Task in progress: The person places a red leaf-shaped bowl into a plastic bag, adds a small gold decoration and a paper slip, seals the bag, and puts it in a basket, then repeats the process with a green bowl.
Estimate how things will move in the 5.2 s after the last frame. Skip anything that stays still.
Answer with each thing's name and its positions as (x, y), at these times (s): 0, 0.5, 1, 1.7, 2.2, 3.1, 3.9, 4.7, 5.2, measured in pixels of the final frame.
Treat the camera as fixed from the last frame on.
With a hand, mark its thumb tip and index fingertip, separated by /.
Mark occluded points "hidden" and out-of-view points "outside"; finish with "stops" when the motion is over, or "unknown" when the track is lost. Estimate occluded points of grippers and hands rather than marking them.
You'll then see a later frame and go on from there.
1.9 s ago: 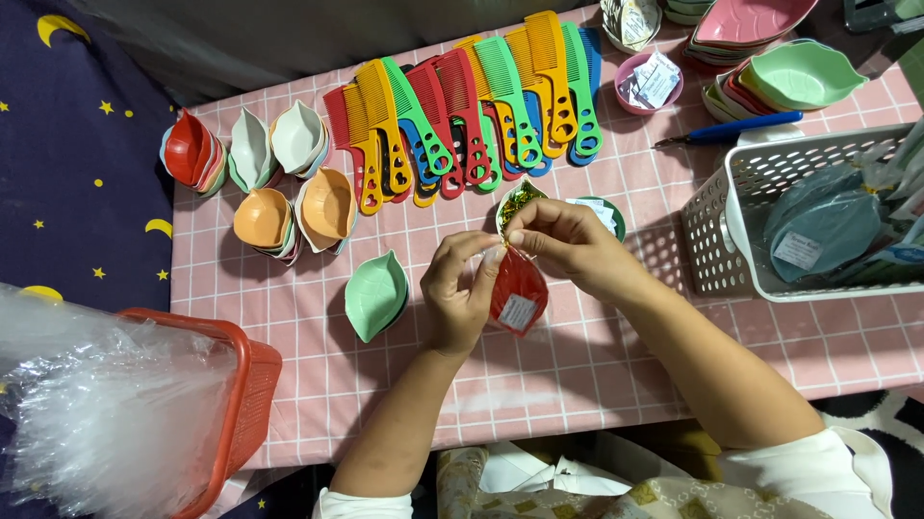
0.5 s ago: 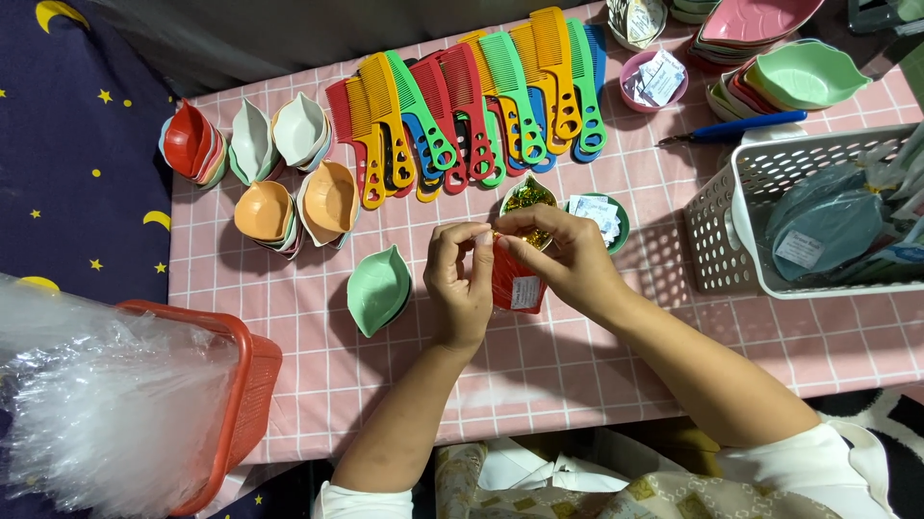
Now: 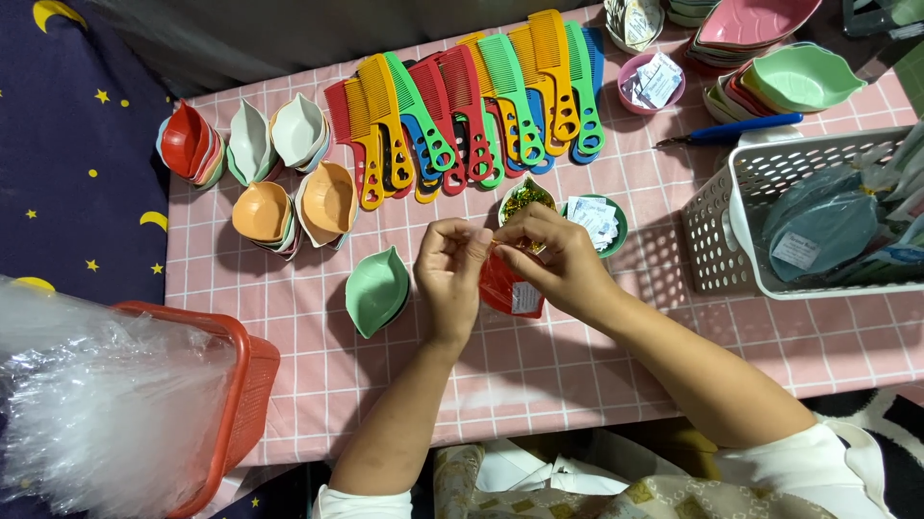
red leaf bowl in tied clear bag: (510, 285) (525, 279) (520, 277) (501, 270) (509, 265) (515, 277) (512, 292) (518, 275) (518, 274)
left hand: (484, 230)/(475, 227) (477, 229)/(478, 209) (485, 235)/(488, 226) (473, 228)/(475, 227) (488, 234)/(488, 231) (506, 240)/(506, 229) (507, 240)/(517, 238) (518, 252)/(510, 229) (513, 244)/(519, 237)
right hand: (496, 247)/(490, 243) (508, 245)/(500, 239) (508, 248)/(501, 246) (476, 282)/(491, 245) (480, 268)/(502, 239) (504, 249)/(504, 242) (502, 250)/(504, 248) (505, 236)/(501, 232) (512, 230)/(511, 229)

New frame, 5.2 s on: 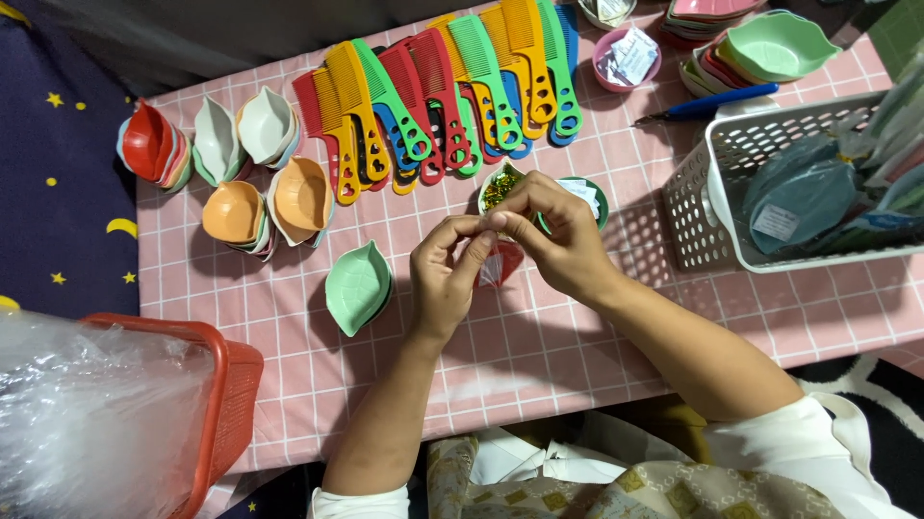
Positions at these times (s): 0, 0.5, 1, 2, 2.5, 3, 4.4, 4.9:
red leaf bowl in tied clear bag: (498, 262) (527, 261) (586, 283) (673, 111) (641, 118) (650, 122) (800, 228) (811, 235)
left hand: (492, 232)/(497, 224) (510, 242)/(510, 237) (540, 229)/(537, 203) (652, 159)/(600, 82) (624, 173)/(581, 137) (617, 177)/(578, 131) (350, 200)/(356, 187) (331, 199)/(337, 185)
right hand: (489, 218)/(488, 216) (511, 221)/(508, 225) (554, 245)/(560, 236) (719, 66)/(721, 63) (638, 98)/(665, 69) (702, 54)/(681, 79) (804, 234)/(819, 206) (804, 208)/(836, 159)

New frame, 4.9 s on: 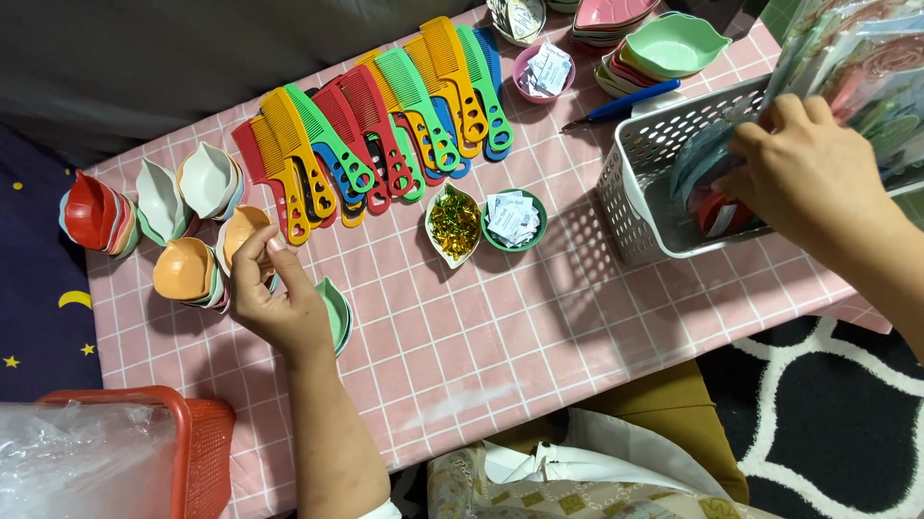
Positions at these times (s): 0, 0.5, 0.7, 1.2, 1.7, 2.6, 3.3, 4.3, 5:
light green leaf-shaped bowl: (332, 313) (332, 313) (332, 313) (332, 313) (332, 313) (320, 324) (438, 167) (449, 260) (418, 237)
clear plastic bag: hidden hidden hidden hidden hidden outside (436, 297) (450, 295) (429, 269)
left hand: (267, 244)/(271, 230) (266, 246)/(269, 232) (246, 250)/(251, 237) (237, 310)/(248, 285) (188, 517)/outside outside (394, 247)/(393, 243) (408, 238)/(410, 241) (393, 244)/(400, 224)
right hand: (719, 187)/(739, 138) (721, 192)/(691, 172) (722, 170)/(710, 148) (557, 299)/(560, 301) (557, 286)/(554, 274) (338, 291)/(345, 291) (480, 125)/(487, 126) (452, 208)/(451, 206) (502, 225)/(513, 196)

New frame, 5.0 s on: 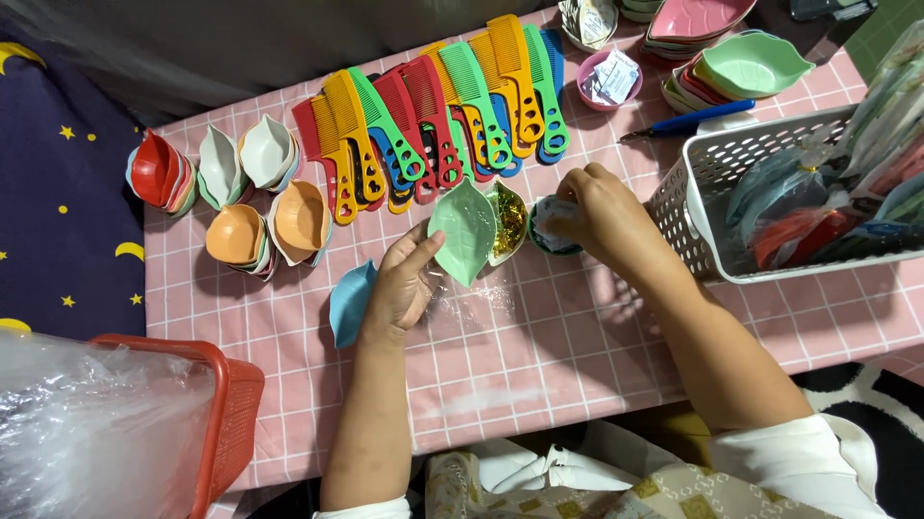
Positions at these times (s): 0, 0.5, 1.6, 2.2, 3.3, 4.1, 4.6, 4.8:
light green leaf-shaped bowl: (463, 231) (465, 230) (467, 232) (496, 248) (458, 227) (464, 231) stops
clear plastic bag: (469, 264) (472, 265) (474, 267) (490, 279) (465, 262) (469, 267) stops
white printed paper slip: hidden hidden hidden (533, 184) (571, 161) (571, 161) (562, 162) (562, 163)
left hand: (438, 235)/(446, 216) (440, 231)/(449, 216) (443, 234)/(452, 217) (468, 244)/(476, 222) (428, 231)/(436, 213) (436, 230)/(445, 211) stops
right hand: (548, 228)/(563, 201) (566, 218)/(564, 208) (553, 218)/(550, 209) (556, 180)/(551, 165) (585, 235)/(587, 223) (560, 222)/(561, 204) (565, 165)/(574, 185) (578, 164)/(572, 173)

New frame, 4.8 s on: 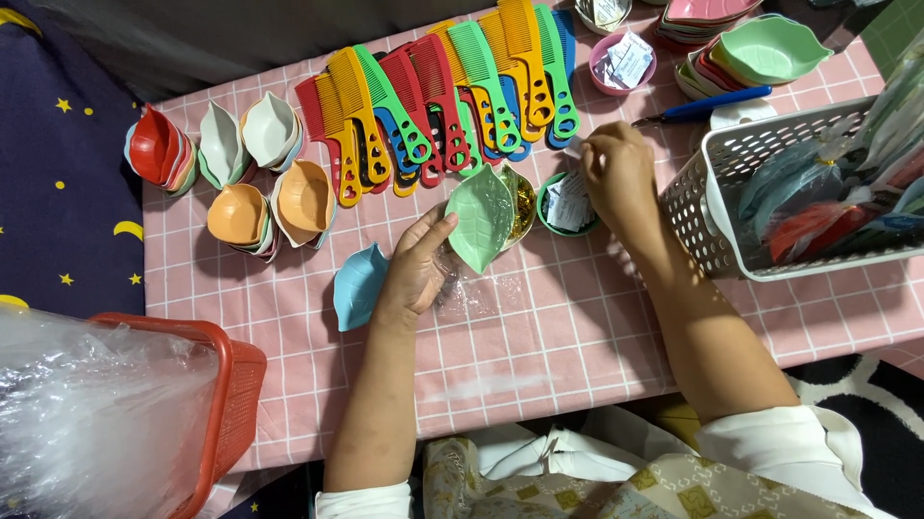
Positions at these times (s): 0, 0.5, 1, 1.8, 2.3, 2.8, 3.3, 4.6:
light green leaf-shaped bowl: (479, 218) (508, 235) (512, 242) (508, 240) (461, 201) (461, 199) (476, 207) (515, 259)
clear plastic bag: (481, 258) (501, 267) (507, 271) (505, 268) (474, 233) (466, 233) (483, 241) (512, 268)
white printed paper slip: (573, 148) (545, 176) (515, 208) (502, 213) (461, 206) (462, 203) (476, 210) (513, 255)
dark green bowl of paper slips: (566, 203) (566, 203) (566, 203) (566, 203) (566, 203) (584, 175) (594, 171) (594, 171)
left hand: (451, 216)/(460, 196) (481, 232)/(489, 208) (489, 230)/(496, 207) (486, 227)/(495, 206) (431, 211)/(434, 189) (426, 205)/(429, 185) (446, 215)/(448, 190) (496, 227)/(513, 204)
right hand: (589, 150)/(583, 159) (555, 165)/(545, 159) (529, 193)/(519, 190) (515, 207)/(518, 201) (549, 193)/(556, 157) (563, 213)/(581, 151) (556, 185)/(563, 135) (517, 213)/(517, 212)

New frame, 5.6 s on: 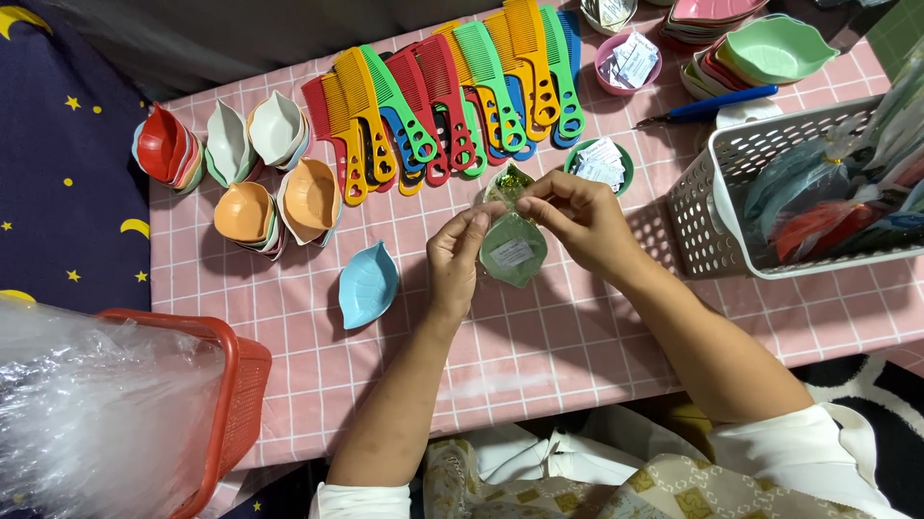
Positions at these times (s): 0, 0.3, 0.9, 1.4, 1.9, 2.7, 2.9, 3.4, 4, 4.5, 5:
light green leaf-shaped bowl: (513, 249) (509, 252) (516, 252) (516, 257) (503, 271) (527, 289) (518, 306) (525, 309) (527, 309) (519, 258) (516, 258)
clear plastic bag: (511, 248) (508, 246) (515, 250) (516, 255) (503, 261) (525, 282) (517, 297) (521, 298) (519, 297) (516, 253) (516, 245)
white printed paper slip: (511, 254) (507, 258) (518, 262) (514, 270) (491, 276) (511, 291) (504, 307) (511, 314) (509, 316) (509, 267) (506, 261)
left hand: (481, 215)/(494, 201) (460, 208)/(481, 198) (486, 212)/(487, 201) (471, 211)/(478, 206) (485, 217)/(486, 215) (510, 240)/(510, 236) (518, 239)/(524, 238) (510, 249)/(518, 244) (510, 249)/(516, 247) (484, 223)/(481, 211) (479, 214)/(477, 208)
right hand: (518, 202)/(513, 199) (515, 202)/(508, 190) (524, 198)/(525, 197) (520, 203)/(522, 200) (518, 227)/(517, 188) (548, 223)/(536, 227) (538, 239)/(523, 247) (530, 250)/(526, 241) (526, 254)/(524, 249) (533, 216)/(526, 189) (519, 238)/(521, 189)

